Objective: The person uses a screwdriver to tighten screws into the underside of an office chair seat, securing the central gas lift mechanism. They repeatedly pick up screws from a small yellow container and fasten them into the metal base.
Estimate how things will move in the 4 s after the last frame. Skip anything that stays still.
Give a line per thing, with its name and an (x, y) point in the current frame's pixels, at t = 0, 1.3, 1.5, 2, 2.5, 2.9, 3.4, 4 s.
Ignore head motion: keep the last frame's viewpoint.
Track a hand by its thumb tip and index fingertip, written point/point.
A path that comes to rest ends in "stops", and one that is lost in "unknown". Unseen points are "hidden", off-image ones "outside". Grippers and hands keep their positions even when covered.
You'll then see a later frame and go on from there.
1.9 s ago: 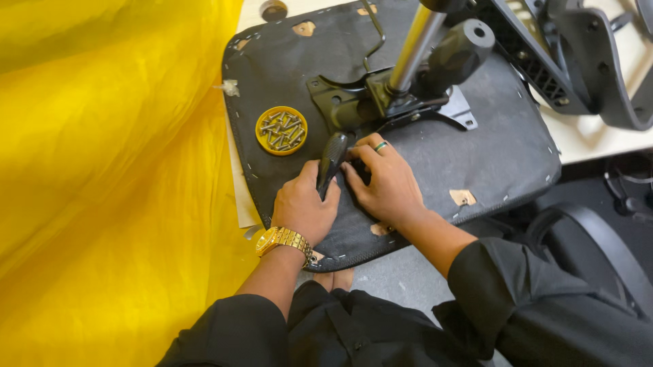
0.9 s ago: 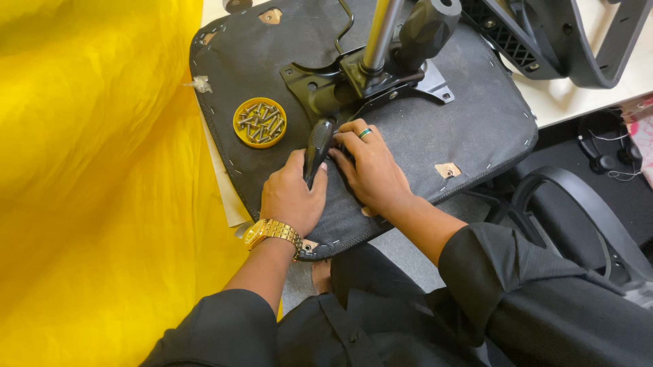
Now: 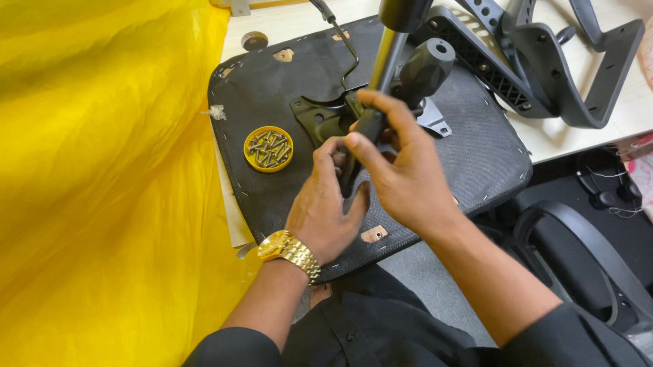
black-handled screwdriver: (360, 146) (411, 140) (421, 134) (408, 126) (403, 116) (389, 113) (379, 103) (355, 86)
left hand: (369, 185)/(338, 136) (338, 203)/(330, 163) (338, 203)/(325, 161) (338, 205)/(330, 160) (339, 204)/(323, 158) (339, 205)/(327, 163) stops
right hand: (348, 141)/(358, 97) (406, 136)/(467, 87) (424, 130)/(498, 85) (412, 130)/(465, 75) (411, 126)/(441, 58) (395, 127)/(417, 62) (384, 113)/(400, 28) (345, 92)/(338, 29)

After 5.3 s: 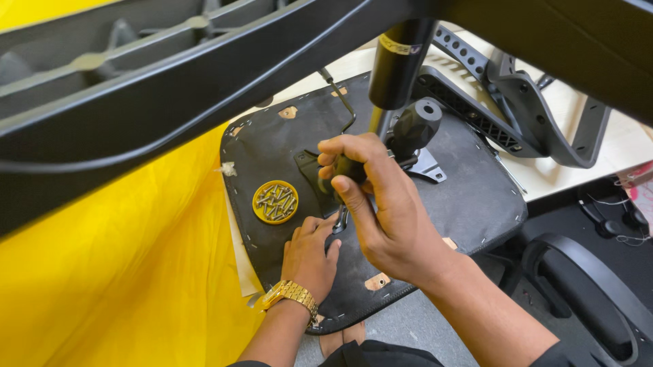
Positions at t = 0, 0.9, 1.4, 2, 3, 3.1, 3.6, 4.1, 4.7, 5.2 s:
left hand: (339, 245)/(339, 216) (335, 233)/(334, 224) (338, 235)/(330, 223) (334, 232)/(334, 222) stops
right hand: (337, 182)/(327, 150) (365, 172)/(354, 122) (360, 175)/(348, 135) (328, 188)/(321, 146) (361, 177)/(350, 128) (345, 177)/(334, 132) (342, 181)/(337, 142) (351, 175)/(348, 135) (370, 180)/(353, 144) (355, 192)/(330, 153)

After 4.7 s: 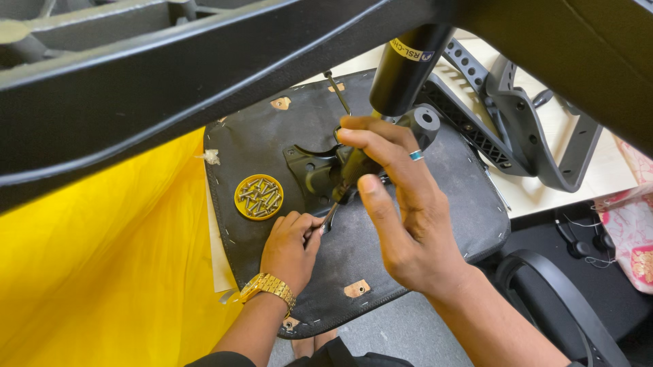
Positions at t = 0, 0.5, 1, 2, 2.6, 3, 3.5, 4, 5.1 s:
black-handled screwdriver: (346, 181) (339, 189) (337, 189) (342, 184) (355, 187) (348, 194) (334, 215) (340, 221) (368, 212)
small silver screw: (323, 226) (322, 227) (322, 229) (322, 231) (319, 239) (321, 238) hidden hidden hidden
left hand: (321, 232)/(321, 225) (321, 232)/(322, 219) (322, 234)/(318, 221) (320, 239)/(308, 208) (319, 237)/(310, 212) (320, 237)/(302, 202) (328, 241)/(317, 206) (331, 238)/(320, 210) (317, 226)/(325, 179)
right hand: (369, 187)/(355, 149) (352, 198)/(330, 157) (348, 199)/(332, 156) (343, 184)/(334, 139) (370, 181)/(373, 127) (342, 194)/(345, 156) (333, 225)/(324, 177) (344, 229)/(342, 182) (374, 213)/(388, 172)

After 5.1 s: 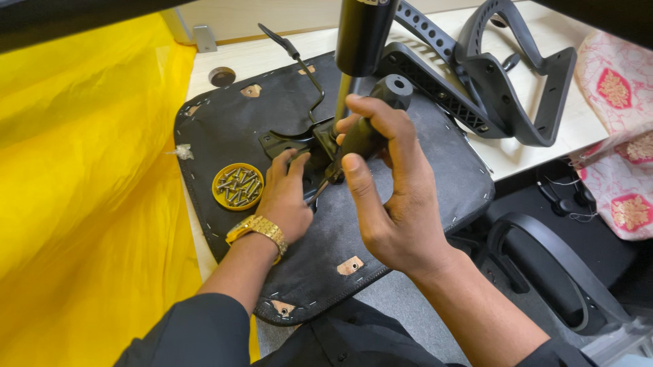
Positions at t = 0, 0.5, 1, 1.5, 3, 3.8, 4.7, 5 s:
black-handled screwdriver: (345, 156) (403, 187) (393, 175) (383, 193) (399, 199) stops
left hand: (300, 203)/(305, 154) (299, 194)/(298, 154) (307, 213)/(305, 190) (310, 210)/(303, 194) (346, 189)/(304, 109) (342, 168)/(305, 108) (342, 169)/(311, 122) (339, 169)/(304, 108)
right hand: (351, 158)/(361, 109) (414, 131)/(432, 124) (392, 123)/(399, 128) (369, 135)/(375, 150) (380, 135)/(379, 156) (366, 135)/(381, 157) stops

